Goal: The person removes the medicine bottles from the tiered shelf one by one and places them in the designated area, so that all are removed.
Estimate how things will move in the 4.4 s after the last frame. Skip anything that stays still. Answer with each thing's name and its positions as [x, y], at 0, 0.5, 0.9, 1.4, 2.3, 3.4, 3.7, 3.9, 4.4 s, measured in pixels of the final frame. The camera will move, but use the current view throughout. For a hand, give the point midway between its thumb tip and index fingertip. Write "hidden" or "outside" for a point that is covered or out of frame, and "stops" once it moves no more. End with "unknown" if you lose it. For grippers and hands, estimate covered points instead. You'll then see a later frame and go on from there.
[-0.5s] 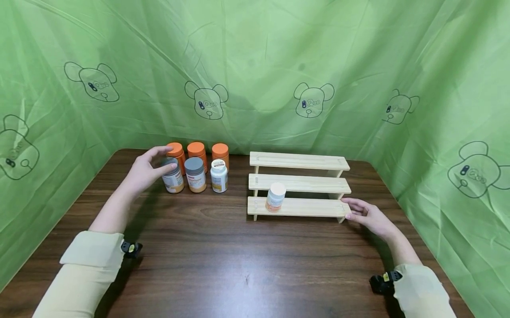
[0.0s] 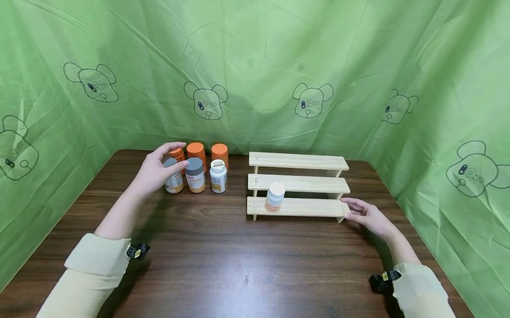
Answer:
left hand: [184, 152] [198, 151] [214, 155] [239, 163] [270, 181] [278, 191] [277, 189] [276, 189] [269, 188]

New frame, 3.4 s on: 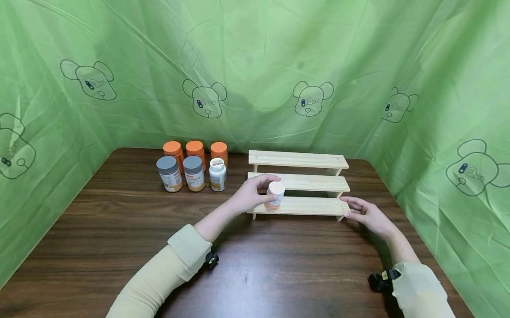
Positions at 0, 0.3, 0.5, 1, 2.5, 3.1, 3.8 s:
small white bottle with orange and blue label: [275, 195] [273, 194] [272, 195] [266, 194] [230, 195] [220, 198] [217, 198]
left hand: [278, 190] [277, 188] [276, 188] [269, 187] [231, 189] [220, 193] [216, 193]

